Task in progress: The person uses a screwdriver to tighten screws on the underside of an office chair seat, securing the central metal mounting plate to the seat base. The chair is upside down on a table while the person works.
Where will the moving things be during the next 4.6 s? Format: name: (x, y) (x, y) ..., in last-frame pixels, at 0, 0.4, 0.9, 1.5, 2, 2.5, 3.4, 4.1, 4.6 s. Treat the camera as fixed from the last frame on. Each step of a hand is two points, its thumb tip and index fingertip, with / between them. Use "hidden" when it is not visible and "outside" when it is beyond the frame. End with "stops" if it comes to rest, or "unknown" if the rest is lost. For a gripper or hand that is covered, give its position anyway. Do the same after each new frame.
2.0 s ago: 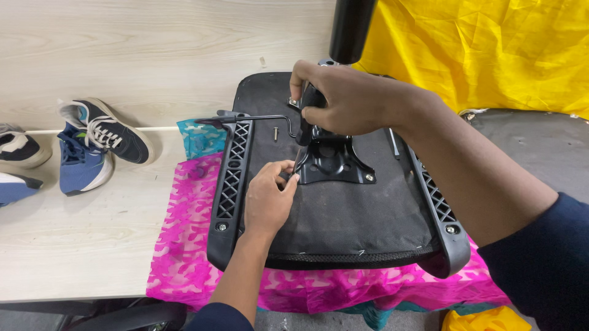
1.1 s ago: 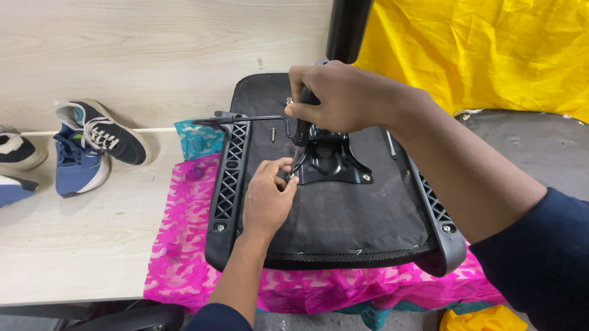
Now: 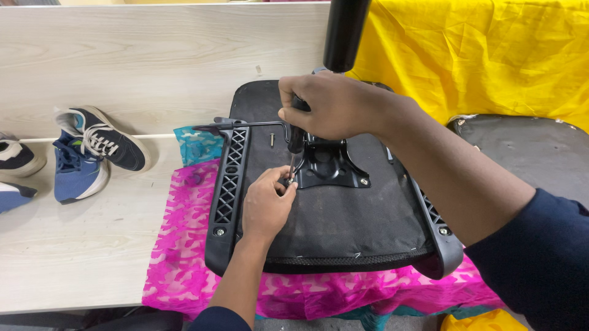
right hand: (284, 119)/(299, 111) (292, 116)/(308, 107) (287, 120)/(301, 107) (291, 111)/(305, 105) (296, 114)/(310, 106) (287, 114)/(298, 105) (295, 118)/(297, 93) (288, 116)/(299, 101) (290, 119)/(291, 100)

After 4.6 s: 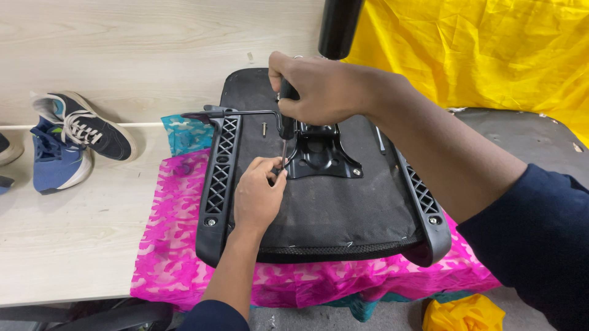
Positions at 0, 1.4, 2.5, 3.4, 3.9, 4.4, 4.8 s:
black-handled screwdriver: (286, 125) (283, 127) (291, 126) (284, 128) (282, 126) (291, 131) (302, 131)
right hand: (283, 105)/(284, 86) (270, 106)/(289, 97) (274, 106)/(285, 92) (268, 110)/(281, 96) (272, 114)/(279, 92) (283, 114)/(283, 95) (295, 109)/(300, 96)

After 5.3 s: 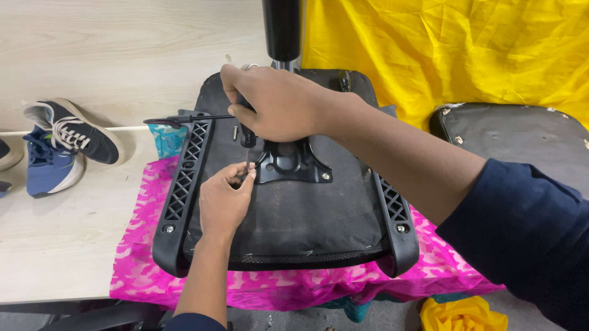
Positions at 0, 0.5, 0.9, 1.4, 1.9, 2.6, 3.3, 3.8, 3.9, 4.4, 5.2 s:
black-handled screwdriver: (247, 133) (238, 133) stops
left hand: (252, 174)/(249, 165) (252, 173)/(250, 163) (249, 171)/(247, 161) (249, 175)/(248, 166) (249, 174)/(248, 168) (248, 176)/(247, 168) (247, 178)/(248, 167) (249, 176)/(246, 167) (247, 175)/(247, 167) (244, 177)/(244, 168) (240, 177)/(239, 167)
right hand: (238, 112)/(240, 95) (224, 109)/(223, 96) (227, 114)/(235, 100) (222, 113)/(220, 94) (209, 108)/(219, 98) (221, 115)/(223, 105) (212, 114)/(225, 101) (219, 117)/(230, 101) (226, 119)/(225, 96) (230, 120)/(230, 99) (229, 118)/(235, 98)

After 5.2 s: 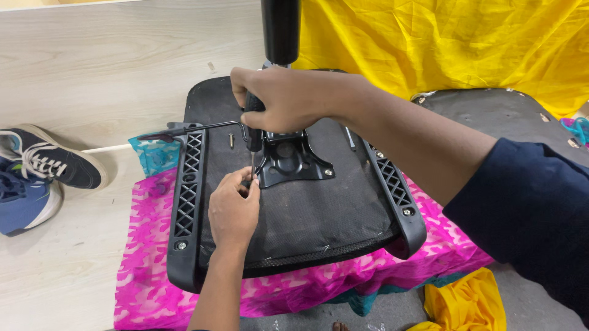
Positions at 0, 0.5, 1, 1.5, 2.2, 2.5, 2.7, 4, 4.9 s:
black-handled screwdriver: (254, 136) (243, 139) (241, 138) (240, 140) (245, 139) (247, 141) (248, 143) (245, 140) (241, 142)
right hand: (248, 122)/(250, 101) (235, 126)/(233, 107) (233, 122)/(238, 110) (218, 125)/(229, 108) (238, 125)/(235, 108) (232, 125)/(243, 109) (228, 129)/(234, 109) (220, 122)/(233, 106) (227, 124)/(234, 110)

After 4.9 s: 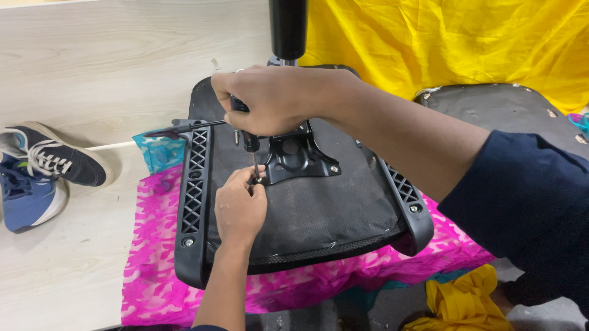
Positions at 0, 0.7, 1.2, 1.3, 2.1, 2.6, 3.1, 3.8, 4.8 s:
black-handled screwdriver: (249, 138) (252, 139) (256, 137) (255, 137) (253, 136) (264, 135) stops
right hand: (236, 120)/(242, 106) (232, 122)/(246, 110) (249, 119)/(246, 102) (234, 115)/(241, 103) (230, 116)/(244, 104) (249, 116)/(264, 102) (256, 117)/(252, 101) (254, 123)/(258, 105) (239, 117)/(251, 106)

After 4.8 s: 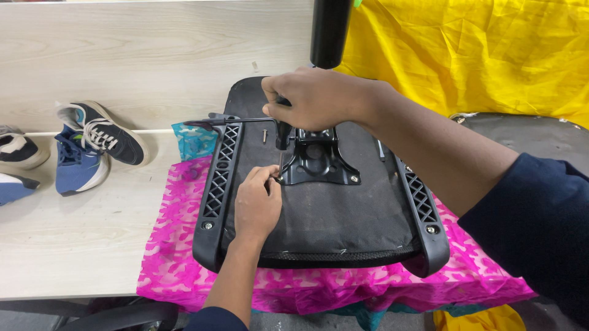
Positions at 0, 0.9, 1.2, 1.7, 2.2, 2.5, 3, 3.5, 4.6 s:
right hand: (266, 114)/(278, 106) (276, 115)/(288, 111) (275, 111)/(287, 103) (270, 113)/(284, 104) (282, 118)/(286, 102) (268, 116)/(278, 101) (270, 124)/(278, 106) stops

